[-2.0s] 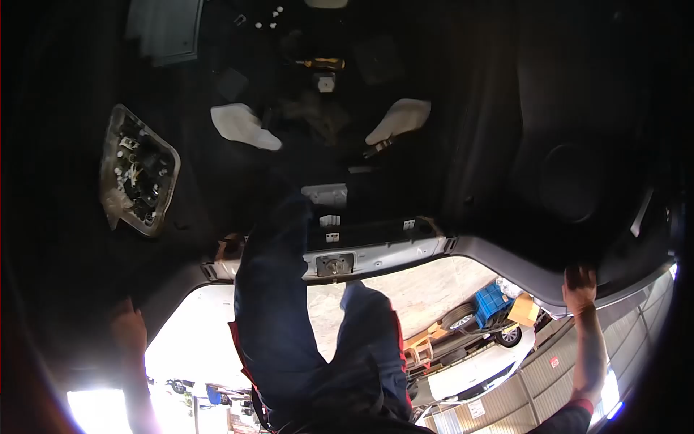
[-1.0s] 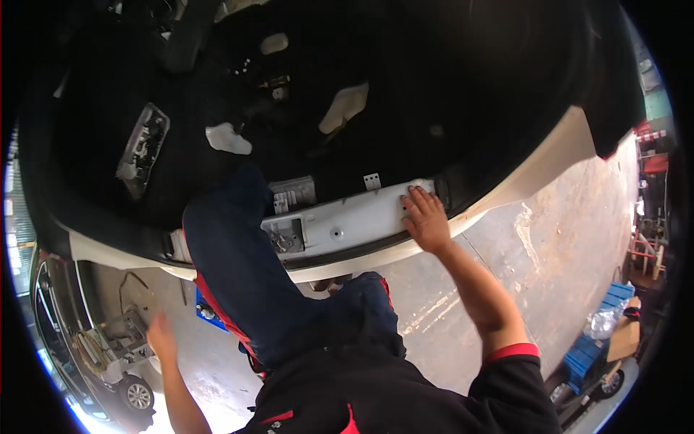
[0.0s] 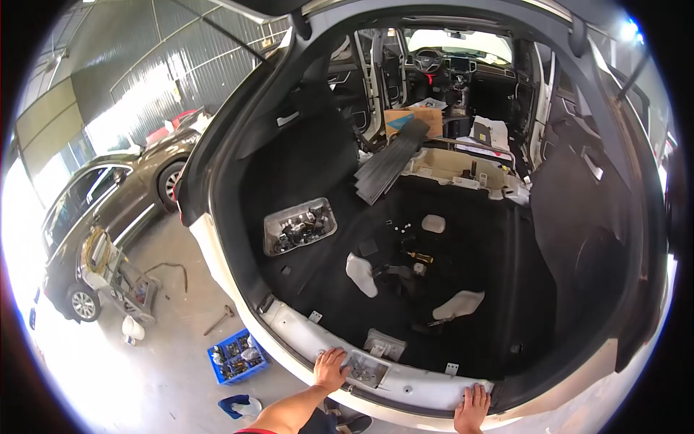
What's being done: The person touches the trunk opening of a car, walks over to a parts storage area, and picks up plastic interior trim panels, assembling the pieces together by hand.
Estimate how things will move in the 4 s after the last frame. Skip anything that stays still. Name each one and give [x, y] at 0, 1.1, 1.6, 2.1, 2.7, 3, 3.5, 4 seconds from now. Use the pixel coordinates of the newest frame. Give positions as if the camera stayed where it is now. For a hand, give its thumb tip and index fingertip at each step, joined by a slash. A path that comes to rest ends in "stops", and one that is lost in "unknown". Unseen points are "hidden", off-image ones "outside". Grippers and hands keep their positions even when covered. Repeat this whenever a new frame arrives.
left hand: [348, 368]/[345, 355] [314, 343]/[319, 332] [312, 338]/[318, 326] [312, 344]/[315, 330] [308, 360]/[312, 351] [308, 358]/[312, 347] [305, 358]/[307, 346] outside
right hand: [460, 406]/[468, 390] [429, 388]/[445, 385] [429, 385]/[446, 382] [428, 389]/[446, 384] [426, 386]/[445, 384] [428, 385]/[446, 383] [426, 386]/[446, 384] [402, 399]/[407, 388]

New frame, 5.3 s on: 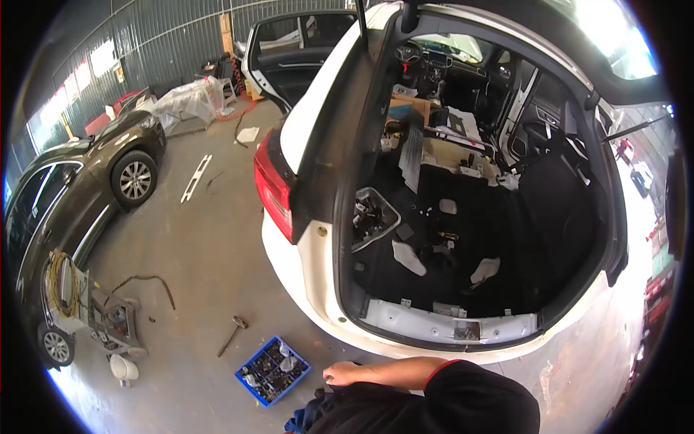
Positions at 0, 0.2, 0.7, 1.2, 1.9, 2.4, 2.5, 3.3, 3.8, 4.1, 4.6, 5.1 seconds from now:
left hand: [291, 421]/[290, 419] [274, 418]/[273, 415] [273, 394]/[273, 391] [304, 413]/[303, 409] [387, 428]/[379, 423] [407, 397]/[401, 392] [412, 383]/[403, 379] [391, 327]/[385, 315] [300, 405]/[296, 403] [263, 397]/[261, 395] [238, 342]/[236, 341] [239, 278]/[241, 274]
right hand: [327, 383]/[326, 379] [312, 377]/[312, 374] [297, 378]/[296, 374] [350, 414]/[350, 410] [462, 419]/[459, 418] [476, 419]/[473, 421] [477, 411]/[473, 414] [454, 379]/[453, 379] [358, 354]/[357, 354] [309, 353]/[308, 353] [271, 317]/[271, 316] [247, 286]/[248, 286]

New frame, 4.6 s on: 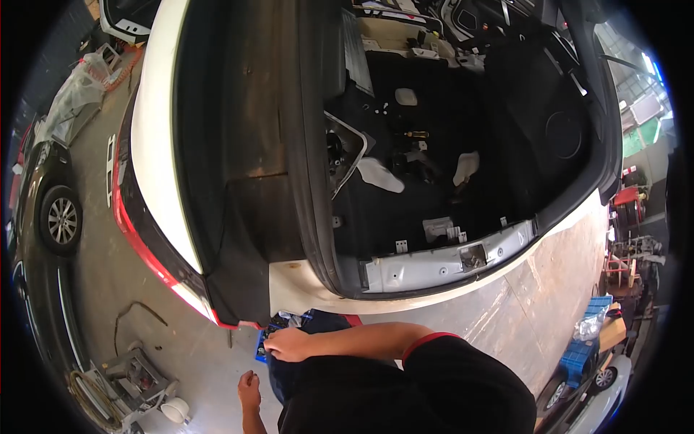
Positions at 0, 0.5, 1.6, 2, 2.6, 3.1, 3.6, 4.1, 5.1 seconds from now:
left hand: [256, 378]/[252, 373] [210, 321]/[209, 312] [408, 288]/[413, 274] [412, 266]/[411, 253] [412, 259]/[410, 246] [406, 259]/[406, 253] [406, 258]/[404, 252] [412, 250]/[404, 246] [397, 301]/[394, 289]
right hand: [274, 353]/[273, 350] [228, 333]/[227, 331] [414, 342]/[414, 340] [435, 309]/[437, 304] [440, 252]/[446, 242] [432, 259]/[436, 247] stops

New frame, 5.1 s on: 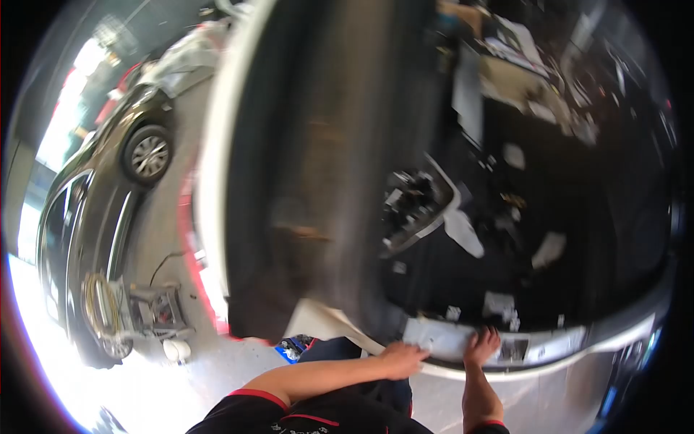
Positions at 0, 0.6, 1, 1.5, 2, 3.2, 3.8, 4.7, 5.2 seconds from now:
left hand: [418, 367]/[422, 355] [276, 301]/[289, 296] [190, 204]/[198, 206] [183, 170]/[184, 171] [181, 120]/[183, 123] [192, 57]/[192, 58] [219, 26]/[219, 28] [220, 20]/[220, 21] [221, 15]/[221, 16]
right hand: [476, 335]/[486, 327] [400, 284]/[403, 281] [298, 211]/[303, 210] [245, 105]/[250, 106] [245, 103]/[248, 105] [232, 36]/[233, 37] [250, 10]/[250, 11] [251, 5]/[251, 6] [248, 4]/[248, 5]

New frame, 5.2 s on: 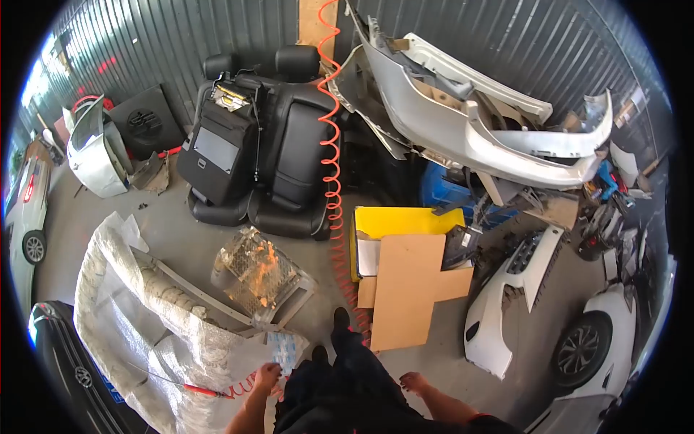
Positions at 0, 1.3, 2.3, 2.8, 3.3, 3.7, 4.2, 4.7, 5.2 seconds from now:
left hand: [278, 367]/[280, 367] [287, 238]/[287, 233] stops
right hand: [402, 379]/[399, 379] [381, 274]/[381, 275] [354, 243]/[351, 237] [333, 252]/[335, 253] unknown

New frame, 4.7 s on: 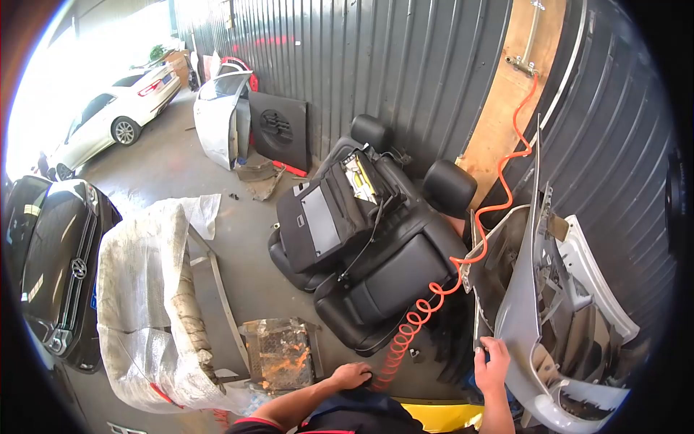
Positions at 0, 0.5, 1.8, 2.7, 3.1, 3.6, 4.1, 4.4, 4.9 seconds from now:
silver car bumper cover: [523, 353] [523, 353] [523, 353] [523, 353] [523, 353] [523, 353] [502, 361] [501, 372] [540, 356]
dark plastic interior trim panel: [488, 271] [488, 271] [488, 271] [488, 271] [488, 271] [488, 271] [472, 264] [471, 266] [496, 251]
left hand: [369, 375]/[367, 368] [416, 377]/[419, 369] [327, 354]/[324, 353] [335, 357]/[333, 354] [335, 357]/[333, 355] [395, 349]/[394, 344] [459, 282]/[461, 287] [460, 262]/[466, 268] [497, 259]/[499, 266]
right hand: [481, 352]/[484, 342] [489, 341]/[491, 332] [530, 275]/[517, 269] [576, 377]/[563, 375] [563, 396]/[560, 390] [526, 348]/[538, 343] [530, 369]/[554, 351] [531, 359]/[554, 347] [549, 349]/[581, 331]

